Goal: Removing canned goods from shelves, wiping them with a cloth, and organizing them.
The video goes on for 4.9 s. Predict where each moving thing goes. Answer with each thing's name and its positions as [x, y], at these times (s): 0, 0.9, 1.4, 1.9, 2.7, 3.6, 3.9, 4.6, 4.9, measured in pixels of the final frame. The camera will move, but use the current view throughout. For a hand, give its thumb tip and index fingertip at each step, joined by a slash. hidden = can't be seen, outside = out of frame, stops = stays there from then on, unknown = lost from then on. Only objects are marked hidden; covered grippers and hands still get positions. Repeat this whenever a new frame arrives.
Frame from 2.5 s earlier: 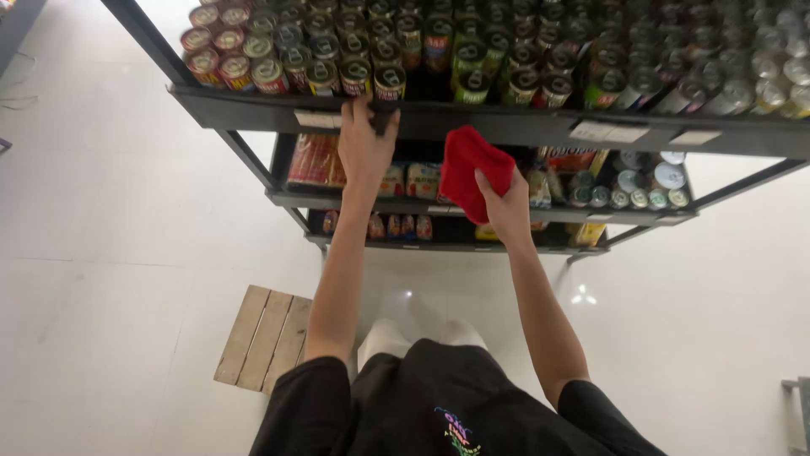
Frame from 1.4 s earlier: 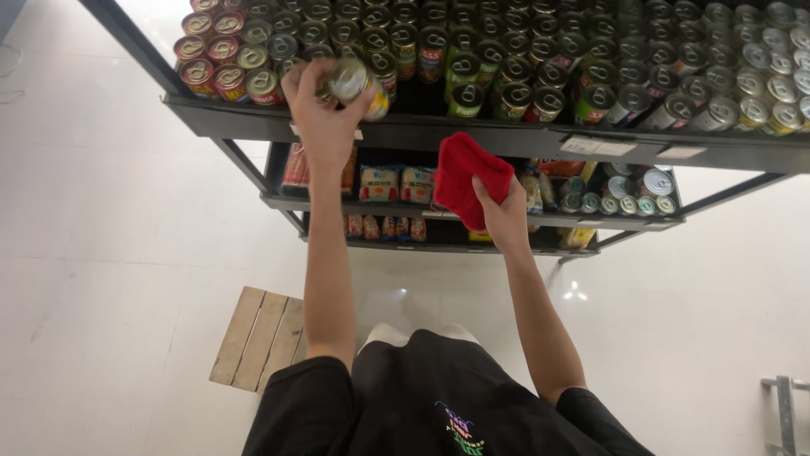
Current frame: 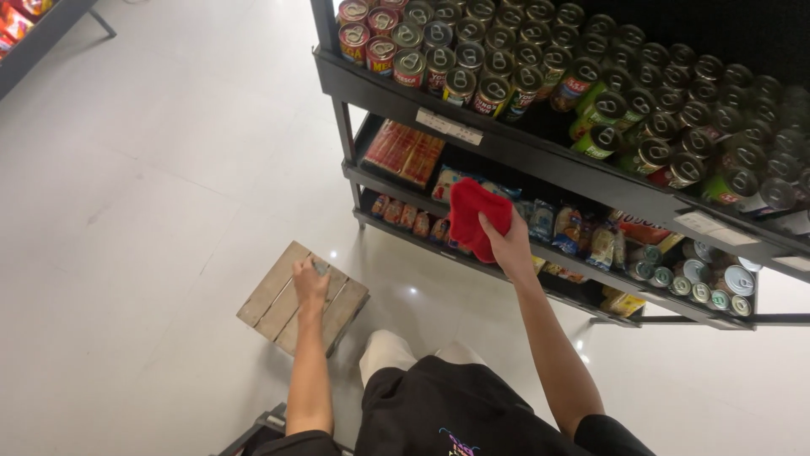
red cloth: [477, 218] [523, 219] [534, 203] [586, 131] [601, 100] [591, 90] [446, 140] [304, 255] [308, 266]
small yellow-labelled can: [320, 269] [321, 303] [328, 298] [335, 294] stops
pair of small pull-tab cans: [475, 90] [475, 90] [475, 90] [475, 90] [487, 80] [476, 87] [370, 173] [285, 310] [309, 310]
left hand: [328, 273]/[313, 259] [325, 305]/[313, 299] [356, 227]/[346, 212] [499, 85]/[467, 53] [547, 89]/[507, 57] [552, 89]/[510, 63] [412, 171]/[374, 167] [294, 289]/[268, 304] [310, 286]/[293, 303]
right hand: [477, 212]/[481, 204] [528, 221]/[534, 211] [537, 197]/[541, 192] [589, 129]/[597, 117] [607, 97]/[609, 88] [597, 86]/[595, 68] [452, 144]/[446, 122] [313, 262]/[301, 246] [318, 274]/[305, 262]

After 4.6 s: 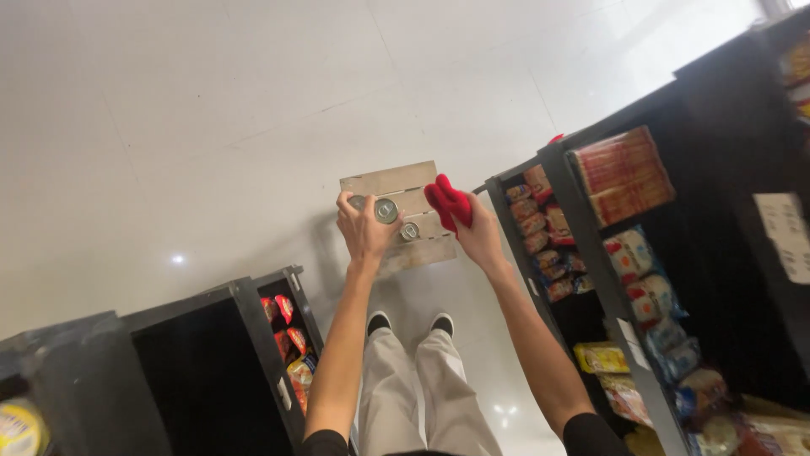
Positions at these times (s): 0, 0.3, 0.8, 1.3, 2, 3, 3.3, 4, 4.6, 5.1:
red cloth: [448, 203] [435, 208] [434, 215] [427, 227] [415, 246] outside outside outside outside outside
pair of small pull-tab cans: [373, 208] [383, 217] [385, 223] [390, 226] [391, 221] hidden hidden hidden hidden hidden
bunch of three small pull-tab cans: hidden hidden hidden hidden hidden [796, 173] [796, 173] outside outside outside
left hand: [406, 213]/[376, 203] [413, 216]/[386, 212] [410, 224]/[387, 217] [411, 219]/[391, 222] [404, 209]/[388, 214] [769, 249]/[808, 217] outside outside outside outside
right hand: [449, 215]/[452, 193] [437, 222]/[436, 203] [436, 222]/[436, 208] [421, 235]/[424, 222] [407, 235]/[419, 228] outside outside outside outside outside

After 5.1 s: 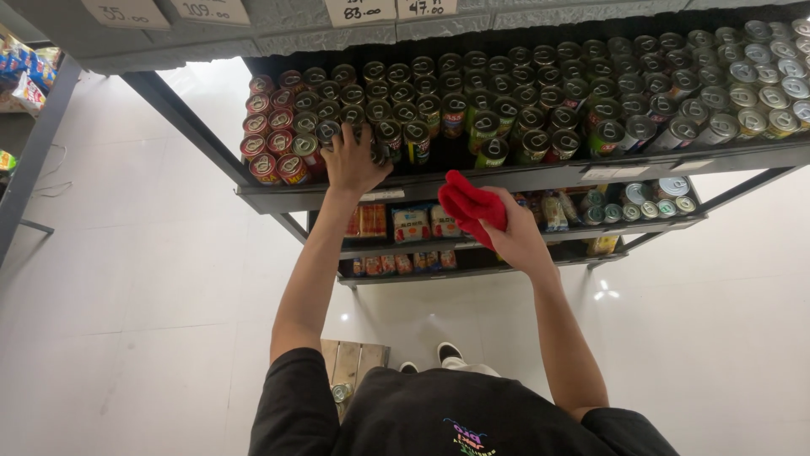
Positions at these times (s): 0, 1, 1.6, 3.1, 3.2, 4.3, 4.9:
red cloth: [471, 206] [492, 208] [449, 204] [305, 402] [317, 399] [333, 397] [310, 407]
bunch of three small pull-tab cans: [361, 148] [357, 144] [332, 150] [281, 442] [284, 438] [302, 419] [291, 435]
left hand: [390, 159]/[364, 125] [387, 162]/[367, 141] [371, 173]/[342, 145] [296, 422]/[284, 433] [299, 418]/[287, 428] [318, 392]/[297, 412] [310, 416]/[301, 399]
right hand: [482, 220]/[476, 190] [502, 218]/[497, 191] [461, 212]/[449, 185] [309, 408]/[294, 399] [320, 406]/[305, 397] [340, 398]/[325, 390] [310, 414]/[293, 401]

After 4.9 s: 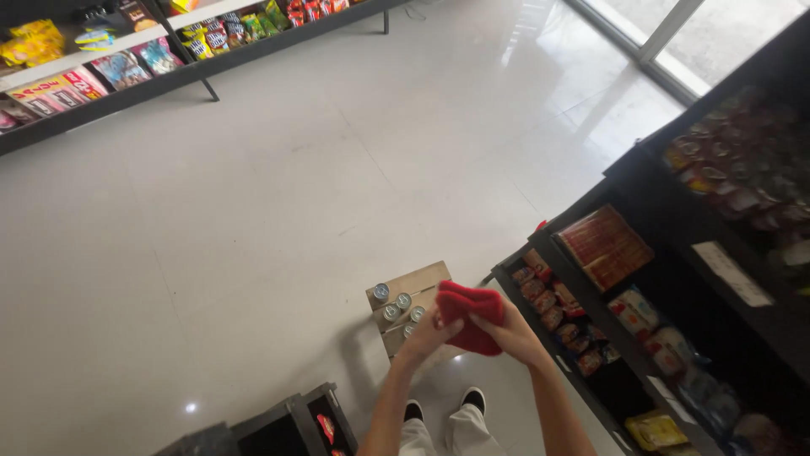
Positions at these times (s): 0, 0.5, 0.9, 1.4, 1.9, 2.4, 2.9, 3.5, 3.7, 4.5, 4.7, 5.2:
red cloth: [470, 317] [443, 286] [492, 282] [598, 345] [700, 378] [728, 374] [706, 387] [697, 339] [696, 338] [714, 333] [720, 333] [676, 320]
left hand: [468, 322]/[459, 301] [426, 269]/[420, 272] [483, 285]/[473, 253] [588, 312]/[589, 311] [711, 344]/[687, 331] [770, 332]/[756, 359] [711, 331]/[734, 352] [684, 343]/[730, 310] [664, 332]/[710, 316] [690, 311]/[729, 312] [714, 362]/[711, 327] [667, 303]/[672, 299]
right hand: [469, 321]/[468, 298] [453, 287]/[462, 260] [519, 278]/[526, 259] [642, 376]/[616, 367] [703, 410]/[738, 356] [684, 412]/[724, 359] [703, 405]/[721, 360] [692, 360]/[710, 314] [703, 361]/[716, 311] [699, 349]/[769, 306] [718, 356]/[772, 312] [672, 345]/[705, 301]

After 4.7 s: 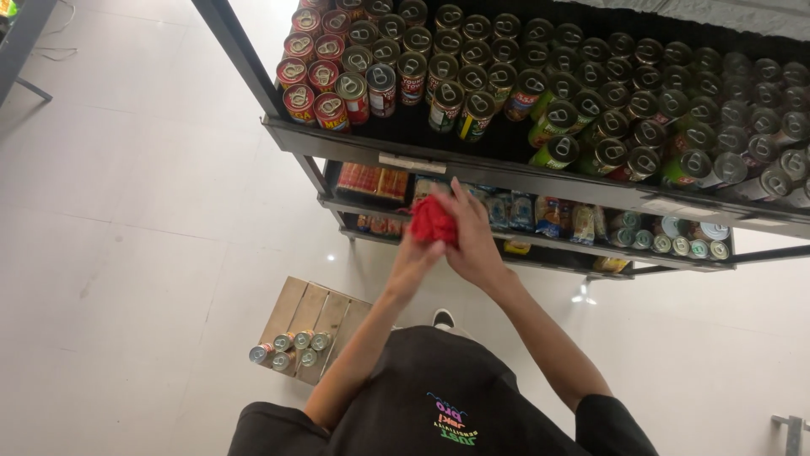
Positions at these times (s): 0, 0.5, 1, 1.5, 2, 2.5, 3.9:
red cloth: [433, 222] [414, 228] [437, 207] [485, 208] [500, 200] stops
dark-labelled pull-tab cans: [397, 84] [397, 84] [397, 84] [397, 84] [397, 84] [412, 67] [414, 88]
left hand: [442, 247]/[435, 212] [400, 221]/[410, 204] [419, 216]/[419, 189] [407, 89]/[408, 55] [409, 90]/[416, 59] [424, 83]/[415, 58] [429, 99]/[420, 67]
right hand: [447, 234]/[435, 190] [424, 249]/[403, 212] [453, 221]/[434, 186] [496, 228]/[485, 190] [510, 216]/[498, 181] [502, 210]/[489, 172] [508, 214]/[492, 177]

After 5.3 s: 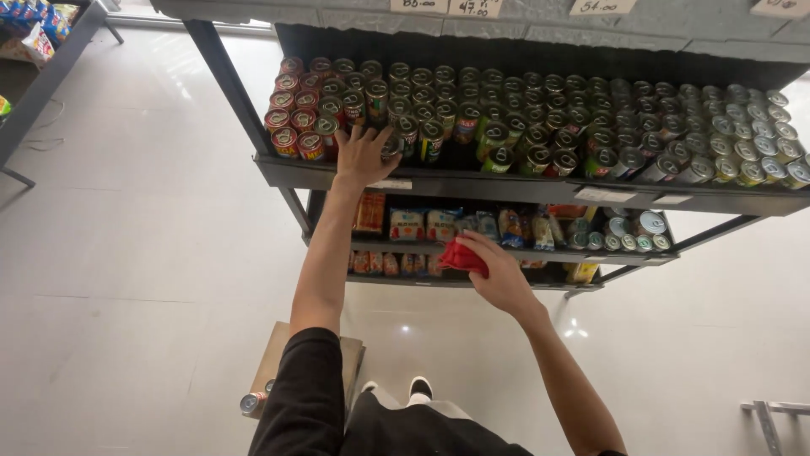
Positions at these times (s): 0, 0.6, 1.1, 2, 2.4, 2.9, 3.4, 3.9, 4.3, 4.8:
red cloth: [462, 257] [456, 267] [378, 277] [317, 347] [329, 334] [379, 330] [370, 274] [438, 174] [476, 134] [476, 135]
dark-labelled pull-tab cans: [383, 144] [380, 142] [243, 237] [237, 385] [272, 358] [293, 367] [264, 374] hidden hidden hidden
left hand: [400, 154]/[389, 129] [403, 143]/[383, 125] [290, 231]/[254, 220] [264, 371]/[243, 369] [294, 353]/[277, 346] [311, 367]/[294, 357] [320, 308]/[312, 289] [385, 155]/[381, 143] [374, 107]/[371, 74] [380, 101]/[378, 68]
right hand: [474, 272]/[455, 239] [468, 286]/[448, 249] [395, 290]/[366, 261] [338, 353]/[307, 339] [345, 341]/[321, 325] [392, 339]/[372, 322] [386, 287]/[367, 260] [450, 190]/[436, 156] [490, 152]/[477, 118] [492, 152]/[476, 122]

